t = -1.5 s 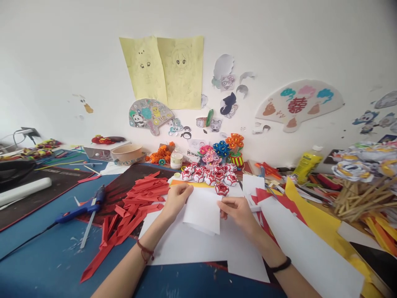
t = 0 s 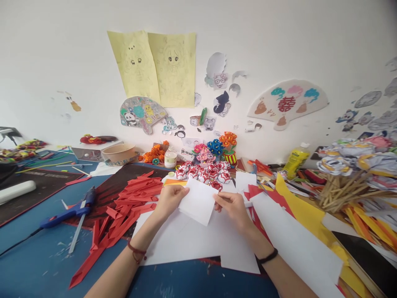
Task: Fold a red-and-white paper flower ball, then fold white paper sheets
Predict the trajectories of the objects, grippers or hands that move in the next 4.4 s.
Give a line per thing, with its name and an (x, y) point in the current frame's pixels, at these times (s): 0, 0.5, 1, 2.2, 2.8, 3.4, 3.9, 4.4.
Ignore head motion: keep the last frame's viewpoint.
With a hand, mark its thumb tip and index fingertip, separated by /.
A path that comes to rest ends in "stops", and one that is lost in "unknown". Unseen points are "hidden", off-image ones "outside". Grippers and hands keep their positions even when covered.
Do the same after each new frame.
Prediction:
white paper sheet: (198, 201) (201, 198) (203, 195) (210, 231) (214, 231) (201, 233) (196, 234) (196, 214)
left hand: (190, 188)/(183, 199) (193, 193)/(180, 202) (192, 192)/(186, 205) (203, 206)/(202, 213) (198, 207)/(196, 213) (201, 202)/(199, 210) (197, 203)/(194, 210) (190, 190)/(186, 198)
right hand: (214, 194)/(217, 208) (219, 190)/(220, 205) (220, 189)/(219, 199) (207, 204)/(220, 211) (212, 201)/(219, 211) (212, 208)/(215, 216) (214, 215)/(216, 222) (215, 204)/(212, 207)

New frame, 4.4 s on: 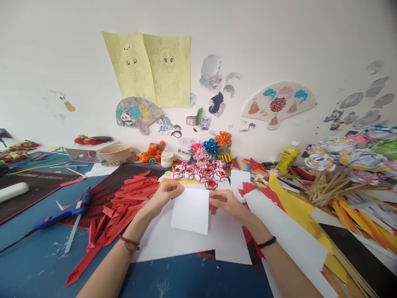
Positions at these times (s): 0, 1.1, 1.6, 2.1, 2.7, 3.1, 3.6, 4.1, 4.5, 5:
white paper sheet: (191, 210) (193, 217) (203, 211) (202, 205) (202, 216) (201, 222) (201, 235) (211, 212) (197, 226) (196, 226)
left hand: (185, 188)/(181, 195) (195, 193)/(192, 200) (194, 193)/(187, 203) (191, 194)/(196, 187) (199, 198)/(201, 193) (199, 197)/(199, 203) (199, 207)/(199, 215) (186, 188)/(187, 199) (197, 196)/(192, 206) (195, 195)/(186, 205)
right hand: (209, 200)/(206, 204) (210, 214)/(203, 205) (212, 195)/(209, 193) (208, 194)/(212, 202) (210, 195)/(210, 195) (211, 190)/(205, 196) (203, 205)/(205, 208) (215, 192)/(216, 196) (207, 204)/(207, 207) (209, 206)/(213, 214)

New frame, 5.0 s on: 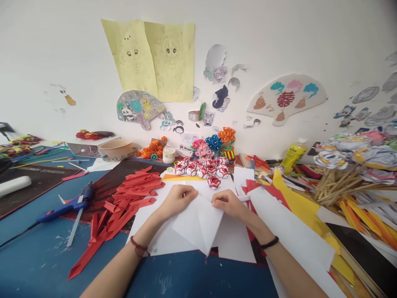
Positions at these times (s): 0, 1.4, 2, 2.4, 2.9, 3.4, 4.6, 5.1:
white paper sheet: (199, 223) (203, 209) (207, 233) (221, 209) (213, 210) (206, 228) (202, 198) (204, 203)
left hand: (198, 191)/(189, 201) (194, 188)/(190, 196) (203, 201)/(202, 207) (195, 196)/(194, 202) (200, 191)/(194, 201) (202, 198)/(196, 207) (189, 181)/(185, 190) (194, 185)/(190, 194)
right hand: (213, 203)/(217, 211) (214, 189)/(215, 196) (206, 199)/(207, 206) (224, 184)/(225, 189) (218, 190)/(219, 196) (212, 205)/(216, 215) (222, 194)/(211, 199) (221, 199)/(206, 198)

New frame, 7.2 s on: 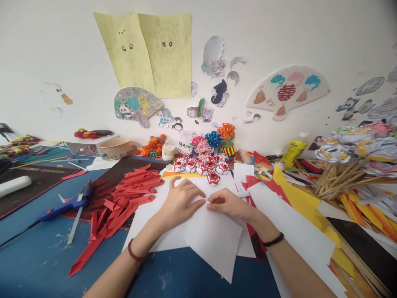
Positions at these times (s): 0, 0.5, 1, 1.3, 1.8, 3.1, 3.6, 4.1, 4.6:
white paper sheet: (205, 232) (200, 226) (200, 227) (200, 227) (203, 225) (228, 223) (227, 223) stops
left hand: (204, 200)/(207, 199) (202, 201)/(203, 205) (202, 202)/(204, 207) (203, 201)/(205, 207) (203, 197)/(204, 202) (197, 194)/(195, 198) stops
right hand: (208, 207)/(210, 212) (206, 204)/(205, 208) (206, 205)/(204, 209) (206, 203)/(205, 207) (207, 200)/(205, 205) (216, 199)/(214, 204) stops

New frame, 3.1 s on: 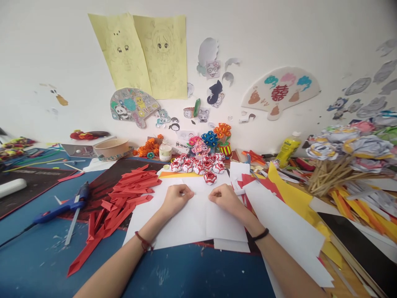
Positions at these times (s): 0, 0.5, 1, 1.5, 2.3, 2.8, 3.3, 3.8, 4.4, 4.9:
white paper sheet: (223, 220) (222, 220) (220, 221) (220, 221) (221, 216) (218, 216) (196, 209) stops
left hand: (193, 192)/(192, 196) (192, 193)/(191, 197) (192, 193)/(191, 197) (192, 194)/(191, 197) (191, 190)/(191, 190) (187, 191)/(187, 184) (188, 193)/(188, 190) (187, 194)/(188, 192) (188, 193)/(187, 190) (186, 201)/(189, 194)
right hand: (212, 197)/(210, 203) (212, 198)/(210, 202) (212, 198)/(208, 202) (212, 198)/(208, 202) (212, 193)/(207, 195) (212, 191)/(213, 197) stops

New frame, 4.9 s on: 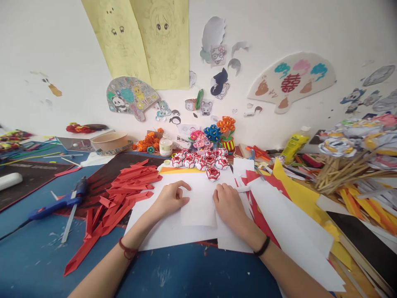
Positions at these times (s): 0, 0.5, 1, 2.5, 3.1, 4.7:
white paper sheet: (198, 207) (198, 207) (197, 208) (200, 211) (193, 202) (162, 182)
white paper square: hidden hidden hidden hidden (210, 203) (177, 194)
left hand: (188, 199)/(191, 191) (187, 201)/(190, 193) (188, 199)/(189, 191) (186, 213)/(192, 189) (187, 199)/(185, 186) (155, 174)/(153, 176)
right hand: (218, 191)/(218, 196) (218, 191)/(218, 196) (218, 191)/(218, 196) (218, 193)/(217, 196) (220, 192)/(218, 190) (215, 185)/(209, 187)

